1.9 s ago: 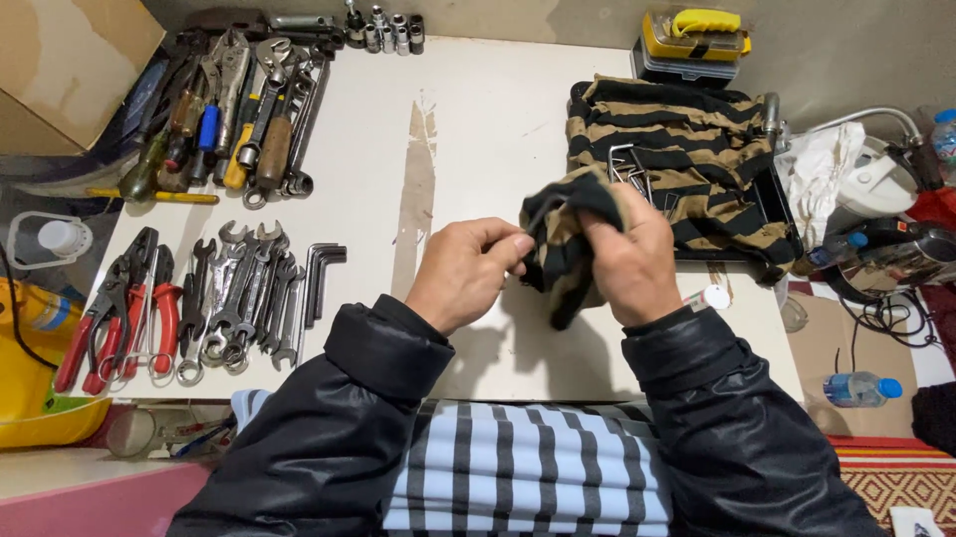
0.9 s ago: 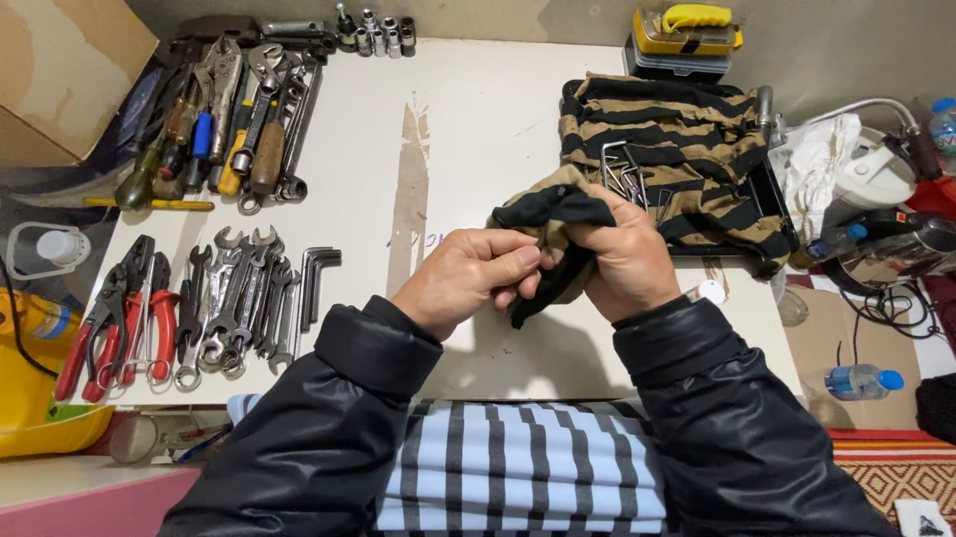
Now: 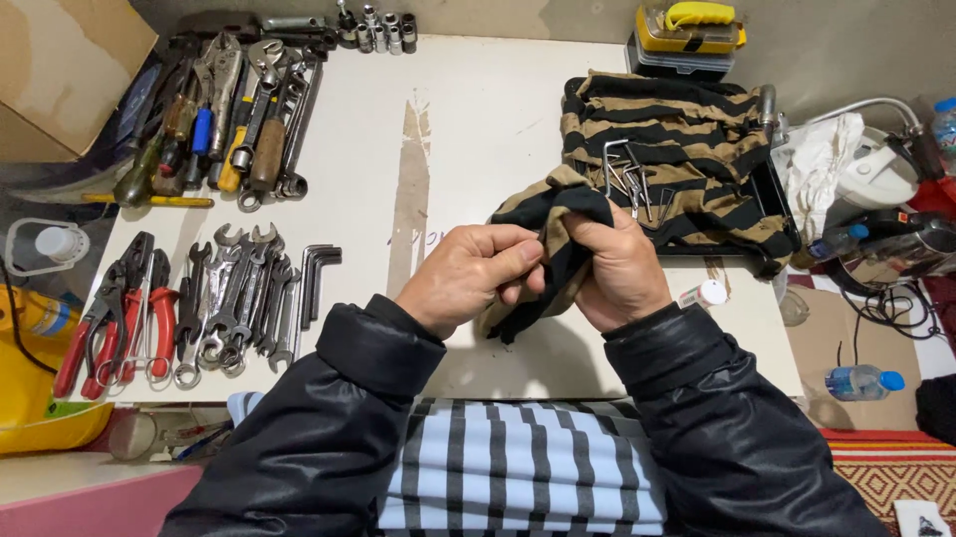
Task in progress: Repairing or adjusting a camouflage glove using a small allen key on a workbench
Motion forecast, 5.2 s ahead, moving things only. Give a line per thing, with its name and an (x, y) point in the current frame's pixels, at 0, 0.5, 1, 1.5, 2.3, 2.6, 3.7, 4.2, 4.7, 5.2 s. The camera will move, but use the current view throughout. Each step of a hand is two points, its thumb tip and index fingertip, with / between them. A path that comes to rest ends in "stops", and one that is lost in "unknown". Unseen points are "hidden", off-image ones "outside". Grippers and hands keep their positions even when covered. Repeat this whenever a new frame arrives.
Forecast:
left hand: (537, 245)/(556, 251) (545, 244)/(547, 244) (544, 242)/(554, 237) (541, 241)/(548, 242) (533, 239)/(538, 229) (547, 245)/(544, 235) (543, 235)/(557, 232) (548, 242)/(544, 230) (544, 234)/(557, 234) (543, 243)/(545, 235)
right hand: (555, 215)/(562, 207) (548, 212)/(552, 210) (562, 207)/(566, 212) (559, 204)/(561, 214) (537, 212)/(541, 210) (565, 191)/(568, 190) (573, 195)/(575, 199) (564, 192)/(568, 189) (571, 194)/(575, 195) (537, 213)/(542, 209)

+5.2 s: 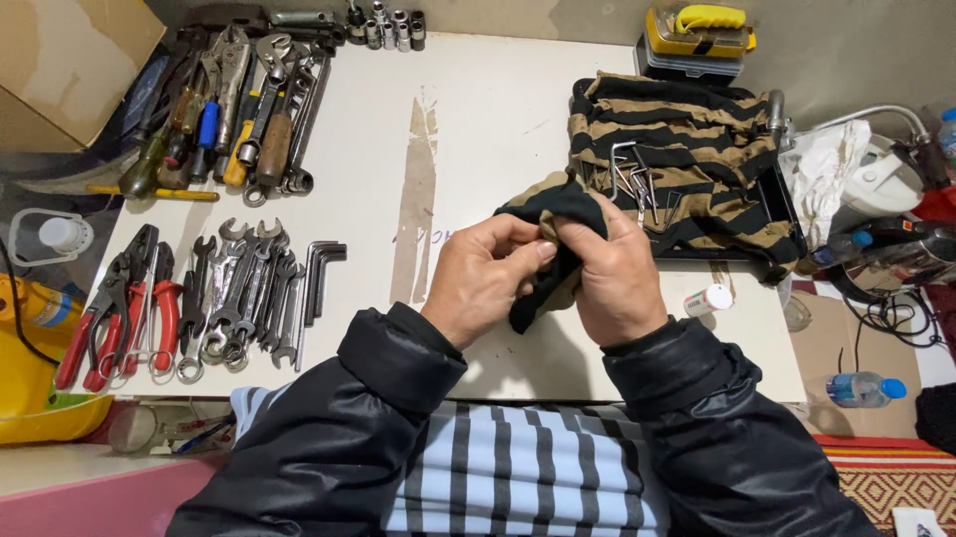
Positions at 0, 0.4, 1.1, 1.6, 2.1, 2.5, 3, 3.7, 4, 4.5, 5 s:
black and tan striped rag: (551, 242) (553, 248) (534, 304) (529, 287) (521, 289) (525, 298) (527, 284) (539, 277) (546, 268) (554, 239) (578, 228)
long dark allen key: hidden (529, 202) hidden hidden hidden hidden hidden (513, 227) (523, 215) (535, 202) (562, 225)
left hand: (551, 244)/(552, 236) (527, 196)/(520, 186) (528, 212)/(533, 221) (508, 223)/(512, 254) (513, 219)/(507, 253) (519, 217)/(523, 239) (511, 221)/(511, 254) (497, 206)/(506, 240) (502, 202)/(513, 222) (519, 205)/(531, 217) (553, 236)/(563, 246)
right hand: (546, 213)/(551, 210) (559, 227)/(554, 202) (551, 254)/(539, 242) (542, 267)/(537, 245) (534, 256)/(528, 258) (535, 258)/(526, 252) (548, 257)/(537, 271) (547, 256)/(538, 249) (559, 249)/(547, 234) (562, 203)/(551, 209) (589, 187)/(588, 189)

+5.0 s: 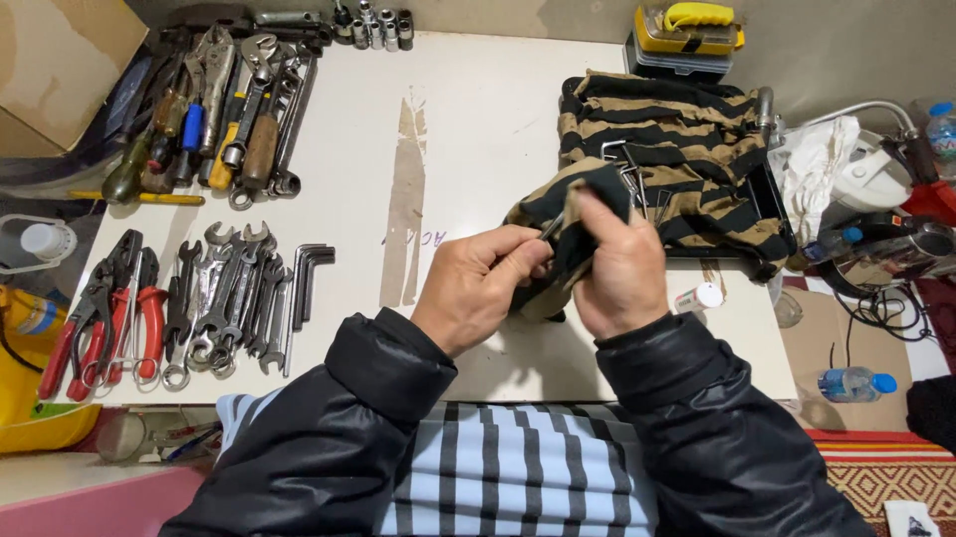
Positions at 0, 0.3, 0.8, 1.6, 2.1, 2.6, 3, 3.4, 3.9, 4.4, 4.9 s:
black and tan striped rag: (566, 231) (560, 235) (582, 219) (575, 228) (552, 252) (552, 247) (568, 233) (556, 254) stops
left hand: (541, 240)/(551, 249) (546, 237)/(552, 238) (544, 240)/(557, 251) (542, 235)/(547, 243) (540, 245)/(537, 238) (538, 247)/(533, 235) (537, 243)/(535, 238) (534, 235)/(536, 237) (530, 233)/(534, 247) (526, 232)/(531, 257) (532, 235)/(532, 246)
right hand: (576, 189)/(576, 192) (566, 197)/(567, 200) (601, 177)/(603, 179) (583, 189)/(586, 205) (554, 208)/(565, 216) (545, 212)/(553, 224) (578, 187)/(584, 192) (547, 207)/(554, 216) (551, 212)/(560, 224) (549, 212)/(557, 224) (548, 209)/(557, 216)

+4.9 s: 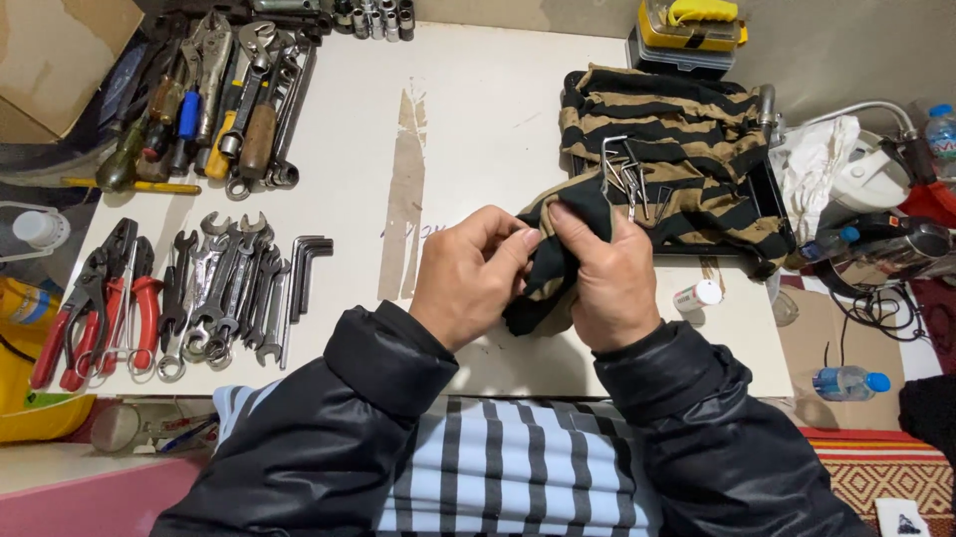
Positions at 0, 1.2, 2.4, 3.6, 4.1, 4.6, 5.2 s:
black and tan striped rag: (556, 248) (574, 239) (573, 263) (550, 259) (562, 256) (566, 268) (575, 276)
long dark allen key: hidden (549, 227) (538, 229) (517, 230) (533, 228) (546, 230) (550, 231)
left hand: (533, 231)/(533, 242) (527, 231)/(531, 254) (506, 219)/(511, 241) (494, 218)/(499, 241) (514, 215)/(517, 238) (524, 218)/(528, 231) (519, 219)/(523, 247)
right hand: (549, 204)/(558, 212) (588, 182)/(596, 195) (573, 210)/(585, 239) (574, 225)/(567, 222) (566, 221)/(572, 205) (575, 210)/(579, 208) (594, 199)/(597, 212)

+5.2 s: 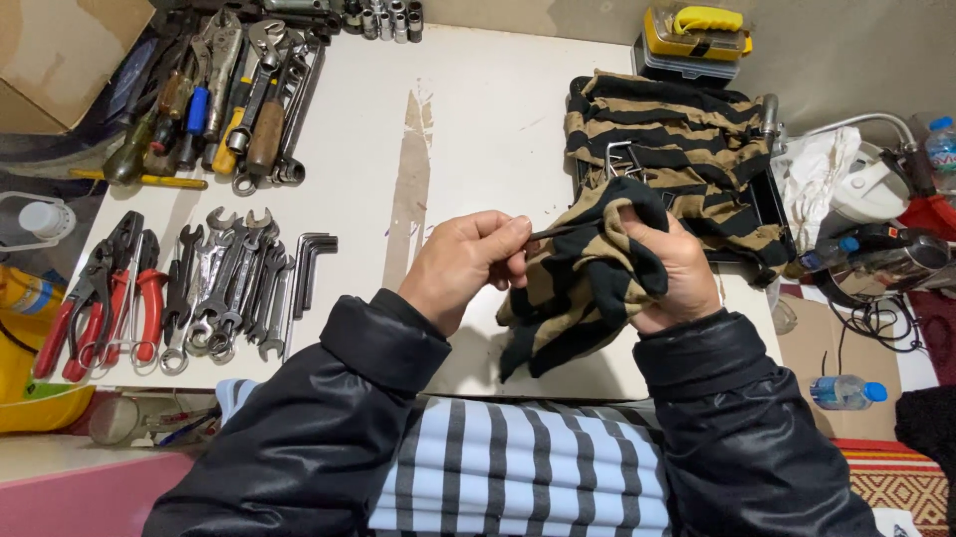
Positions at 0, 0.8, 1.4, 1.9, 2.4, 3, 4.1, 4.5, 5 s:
black and tan striped rag: (583, 276) (566, 270) (559, 250) (587, 242) (578, 254) (573, 253) (570, 271) (562, 257) (583, 257)
long dark allen key: (559, 231) (533, 235) (534, 215) (567, 214) (551, 237) (540, 245) (557, 237) (529, 241) (556, 227)
left hand: (528, 219)/(531, 247) (514, 224)/(516, 249) (509, 206)/(519, 225) (540, 224)/(539, 250) (531, 230)/(529, 262) (525, 239)/(526, 264) (545, 240)/(537, 239) (512, 228)/(520, 253) (520, 218)/(525, 254)
right hand: (603, 201)/(606, 213) (559, 234)/(563, 222) (568, 201)/(556, 213) (640, 171)/(631, 184) (574, 218)/(582, 214) (573, 222)/(582, 227) (568, 218)/(579, 224) (548, 243)/(564, 229) (601, 197)/(614, 193)

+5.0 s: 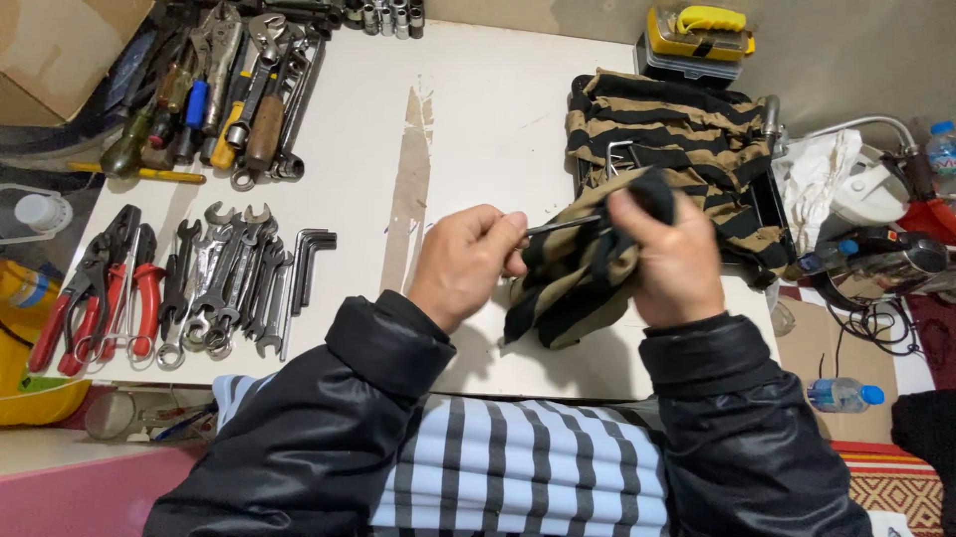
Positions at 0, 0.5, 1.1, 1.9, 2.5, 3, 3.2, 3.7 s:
black and tan striped rag: (586, 257) (572, 243) (567, 245) (573, 270) (556, 259) (553, 265) (550, 271) (584, 230)
long dark allen key: (559, 225) (545, 227) (539, 228) (550, 236) (543, 189) (553, 203) (546, 187) (513, 161)
left hand: (523, 216)/(527, 252) (519, 217)/(524, 247) (514, 218)/(524, 242) (532, 227)/(531, 259) (522, 200)/(534, 216) (528, 212)/(535, 228) (516, 202)/(525, 215) (483, 181)/(495, 196)
right hand: (604, 196)/(617, 192) (585, 207)/(592, 189) (596, 211)/(589, 174) (595, 213)/(588, 207) (557, 240)/(563, 185) (522, 287)/(547, 188) (529, 301)/(546, 205) (638, 228)/(623, 194)

